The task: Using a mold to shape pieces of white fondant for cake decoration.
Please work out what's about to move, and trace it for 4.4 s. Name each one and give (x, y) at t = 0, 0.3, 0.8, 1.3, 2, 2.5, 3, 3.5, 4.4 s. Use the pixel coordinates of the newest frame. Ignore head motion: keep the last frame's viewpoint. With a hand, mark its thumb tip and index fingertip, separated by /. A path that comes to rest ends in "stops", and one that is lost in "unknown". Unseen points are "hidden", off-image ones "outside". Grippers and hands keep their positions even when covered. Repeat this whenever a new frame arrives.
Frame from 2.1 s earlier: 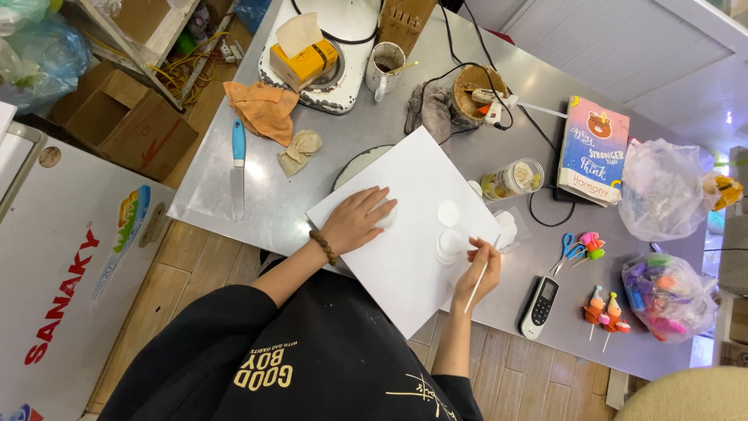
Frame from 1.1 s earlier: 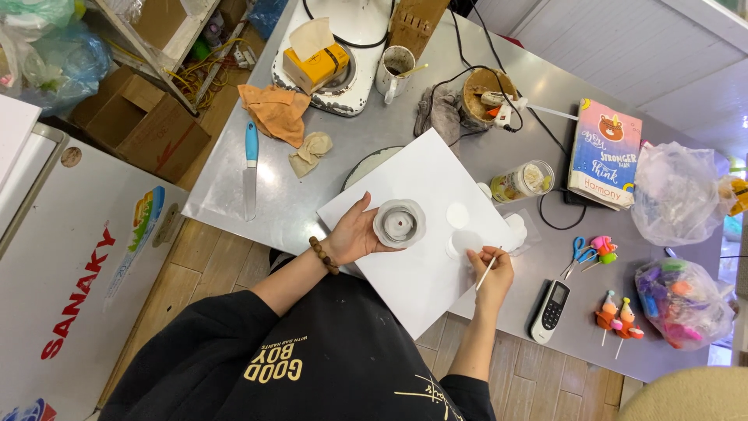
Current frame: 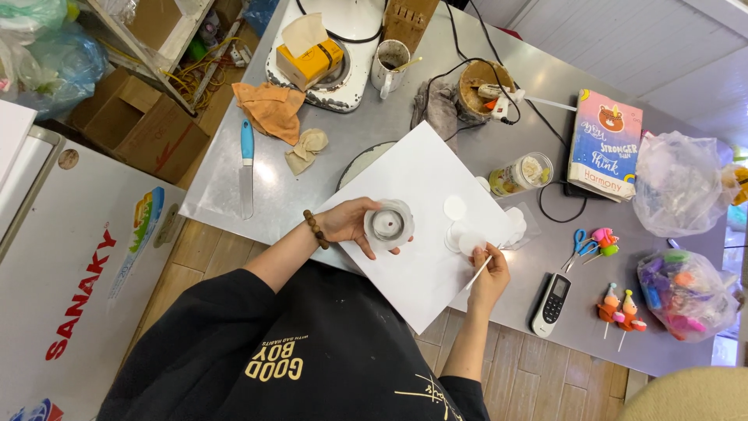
round metal mold with white fondant petals: (388, 225) (390, 228) (388, 236) (388, 244) (393, 240) (393, 240) (396, 235) (397, 237) (387, 228)
thin white brush: (479, 271) (480, 274) (437, 253) (444, 259) (423, 255) (421, 255) (405, 272) (406, 277) (524, 301)
white fondant disc: (471, 243) (470, 243) (409, 240) (420, 241) (393, 251) (391, 250) hidden hidden hidden
left hand: (379, 200)/(402, 217) (373, 244)/(406, 217) (385, 237)/(377, 233) (386, 265)/(389, 223) (386, 248)/(374, 247) (383, 251)/(372, 249) (395, 248)/(386, 246) (396, 251)/(385, 249) (392, 245)/(383, 236)
right hand: (479, 248)/(486, 244) (478, 250)/(484, 243) (415, 248)/(441, 224) (427, 246)/(451, 246) (399, 249)/(429, 246) (399, 248)/(427, 245) (391, 254)/(404, 266) (397, 258)/(409, 258) (525, 278)/(517, 277)

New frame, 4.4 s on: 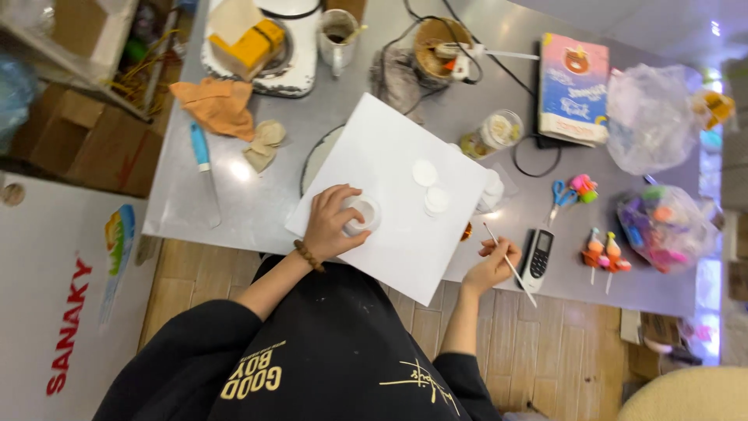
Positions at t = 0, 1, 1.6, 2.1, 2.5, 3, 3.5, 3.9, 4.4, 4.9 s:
thin white brush: (510, 264) (410, 245) (410, 231) (423, 239) (510, 242) (502, 255) (411, 231) (455, 247) (470, 226) (434, 237)
white fondant disc: (437, 200) (437, 200) (437, 200) (437, 200) (437, 200) (437, 200) (437, 200) (437, 200) (430, 213) (382, 222)
left hand: (369, 230)/(358, 223) (359, 227)/(352, 218) (360, 214)/(356, 210) (357, 216)/(355, 211) (369, 224)/(360, 218) (364, 233)/(361, 220) (365, 231)/(362, 218) (352, 236)/(366, 199) (367, 234)/(361, 192) (368, 222)/(364, 214)
right hand: (508, 241)/(500, 241) (387, 229)/(380, 229) (392, 218)/(385, 217) (405, 216)/(399, 217) (493, 228)/(490, 235) (490, 235)/(470, 231) (398, 220)/(385, 227) (445, 217)/(435, 208) (443, 212)/(465, 211) (403, 218)/(430, 218)

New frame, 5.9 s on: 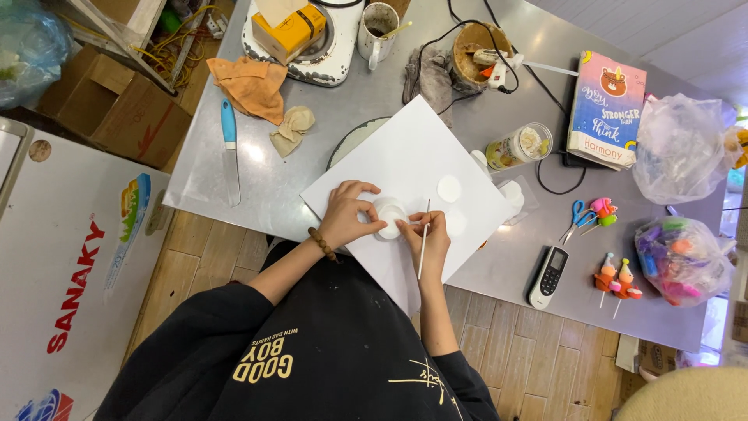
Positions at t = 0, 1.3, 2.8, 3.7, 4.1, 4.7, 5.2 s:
thin white brush: (423, 240) (416, 253) (432, 259) (520, 267) (444, 243) (444, 239) (462, 248)
left hand: (383, 226)/(374, 224) (391, 227)/(384, 221) (388, 230)/(394, 207) (391, 230)/(386, 219) (393, 227)/(388, 220) (393, 227)/(388, 219) (392, 219)/(403, 194)
right hand: (397, 222)/(422, 223) (391, 229)/(403, 238) (405, 232)/(402, 235) (519, 251)/(507, 253) (444, 231)/(423, 233) (443, 228)/(425, 229) (467, 236)/(451, 232)

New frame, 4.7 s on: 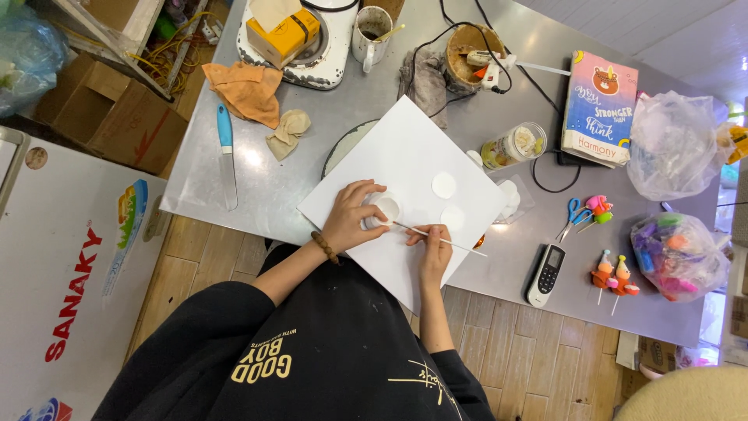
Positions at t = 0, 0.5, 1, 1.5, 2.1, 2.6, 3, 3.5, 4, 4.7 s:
round metal mold with white fondant petals: (381, 212) (376, 209) (376, 202) (378, 204) (381, 208) (389, 215) (382, 212) (380, 205) (384, 207) (401, 209)
thin white brush: (439, 239) (457, 246) (458, 245) (449, 243) (454, 244) (446, 252) (456, 255) (451, 255) (430, 248) (453, 240)
left hand: (388, 228)/(383, 220) (387, 220)/(396, 194) (337, 169)/(388, 173) (344, 171)/(385, 182) (359, 164)/(400, 188) (375, 186)/(392, 206) (358, 171)/(408, 200) (343, 167)/(408, 190) (366, 179)/(396, 180) (370, 187)/(396, 188)
right hand: (438, 227)/(420, 229) (462, 235)/(445, 231) (461, 233)/(451, 218) (444, 225)/(447, 217) (448, 227)/(447, 218) (424, 230)/(440, 223) (455, 237)/(451, 228) (436, 234)/(448, 227) (403, 232)/(426, 220) (428, 218)/(452, 212)

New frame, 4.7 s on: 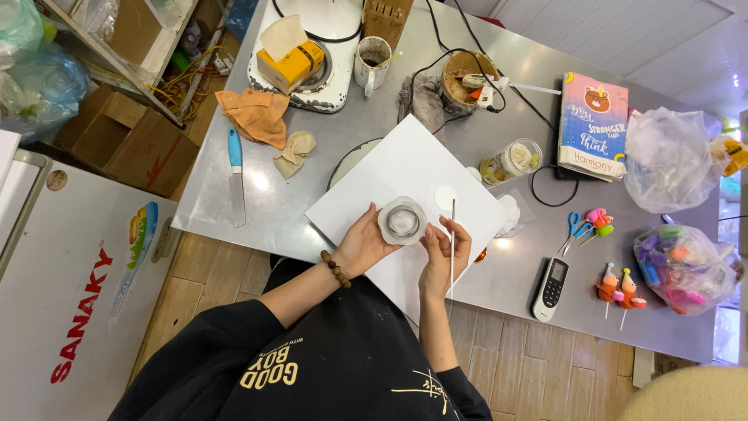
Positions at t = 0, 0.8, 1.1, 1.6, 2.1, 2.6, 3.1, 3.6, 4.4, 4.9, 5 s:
round metal mold with white fondant petals: (402, 221) (399, 211) (400, 208) (403, 210) (404, 211) (407, 218) (390, 232) (392, 230) (397, 227) (397, 205) (400, 202)
thin white brush: (452, 249) (471, 258) (476, 262) (471, 261) (464, 258) (430, 240) (415, 252) (417, 249) (419, 247) (445, 251) (444, 251)
left hand: (372, 201)/(397, 202) (354, 194)/(387, 193) (350, 192)/(387, 190) (351, 190)/(390, 188) (352, 191)/(392, 188) (356, 200)/(400, 202) (376, 197)/(415, 215) (373, 195)/(414, 205) (377, 202)/(401, 211) (380, 202)/(390, 188) (384, 202)/(394, 185)
right hand: (428, 229)/(451, 222) (464, 236)/(470, 232) (473, 240)/(475, 237) (466, 240)/(469, 237) (454, 237)/(460, 230) (393, 229)/(425, 223) (379, 245)/(407, 237) (381, 244)/(410, 236) (382, 239)/(413, 232) (425, 232)/(444, 226) (424, 233)/(442, 226)

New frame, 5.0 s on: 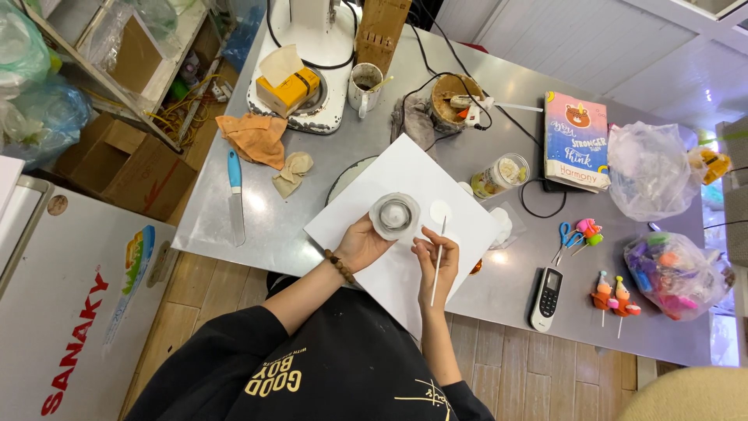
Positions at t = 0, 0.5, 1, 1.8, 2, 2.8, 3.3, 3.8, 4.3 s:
round metal mold with white fondant petals: (395, 216) (409, 233) (408, 239) (406, 241) (404, 240) (402, 233) stops
left hand: (379, 216)/(389, 200) (392, 236)/(402, 218) (387, 228)/(401, 223) (392, 236)/(397, 222) (388, 232)/(392, 218) (373, 216)/(390, 217) (370, 210)/(390, 207) (388, 234)/(394, 210) (375, 213)/(392, 213)
right hand: (419, 244)/(436, 237) (432, 240)/(447, 238) (434, 240)/(445, 239) (429, 245)/(436, 241) (426, 244)/(435, 238) (424, 239)/(433, 235) (435, 231)/(433, 227) (432, 235)/(435, 230) (427, 237)/(433, 231)

